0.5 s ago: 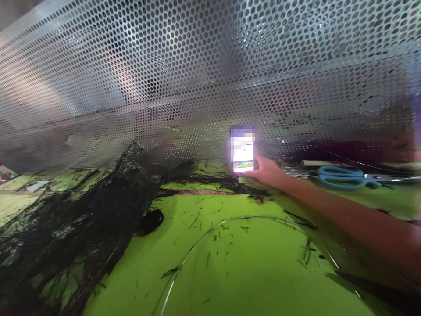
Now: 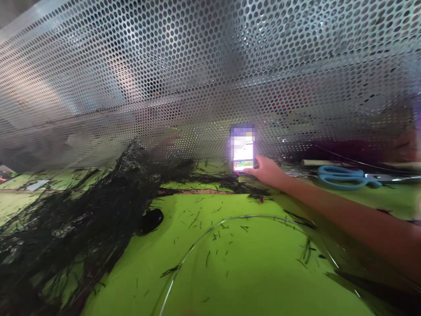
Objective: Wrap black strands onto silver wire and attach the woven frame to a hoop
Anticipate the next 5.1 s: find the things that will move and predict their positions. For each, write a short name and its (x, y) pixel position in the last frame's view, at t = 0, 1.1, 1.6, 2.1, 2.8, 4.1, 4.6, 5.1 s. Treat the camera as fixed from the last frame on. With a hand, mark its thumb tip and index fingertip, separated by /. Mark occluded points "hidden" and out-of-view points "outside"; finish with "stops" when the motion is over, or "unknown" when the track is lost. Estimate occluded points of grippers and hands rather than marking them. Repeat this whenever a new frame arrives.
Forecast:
silver wire hoop: (243, 217) (243, 217) (227, 239) (183, 295) hidden hidden hidden hidden

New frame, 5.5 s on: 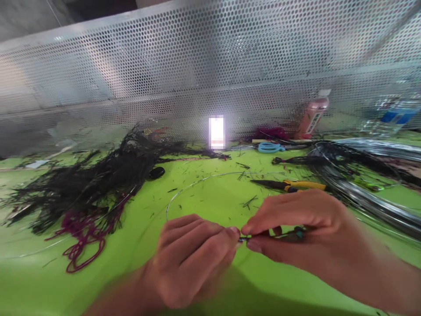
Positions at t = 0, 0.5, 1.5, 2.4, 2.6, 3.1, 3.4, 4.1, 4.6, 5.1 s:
short thin binding wire: (244, 237) (258, 274) (242, 227) (258, 271) (256, 271) (241, 239) (243, 230) (240, 211) (247, 256) (260, 273)
left hand: (235, 239)/(238, 244) (226, 229)/(232, 240) (233, 227)/(234, 232) (233, 232)/(231, 234) (234, 235)/(232, 239) (236, 234)/(232, 245) (236, 232)/(234, 239) (227, 234)/(227, 231) (228, 232)/(230, 233) (228, 239)/(233, 235)
right hand: (244, 237)/(244, 247) (253, 229)/(245, 240) (253, 227)/(246, 229) (247, 234)/(242, 240) (242, 236)/(243, 242) (241, 230)/(244, 240) (249, 232)/(260, 246) (243, 236)/(235, 241) (255, 234)/(243, 243) (241, 249)/(244, 253)

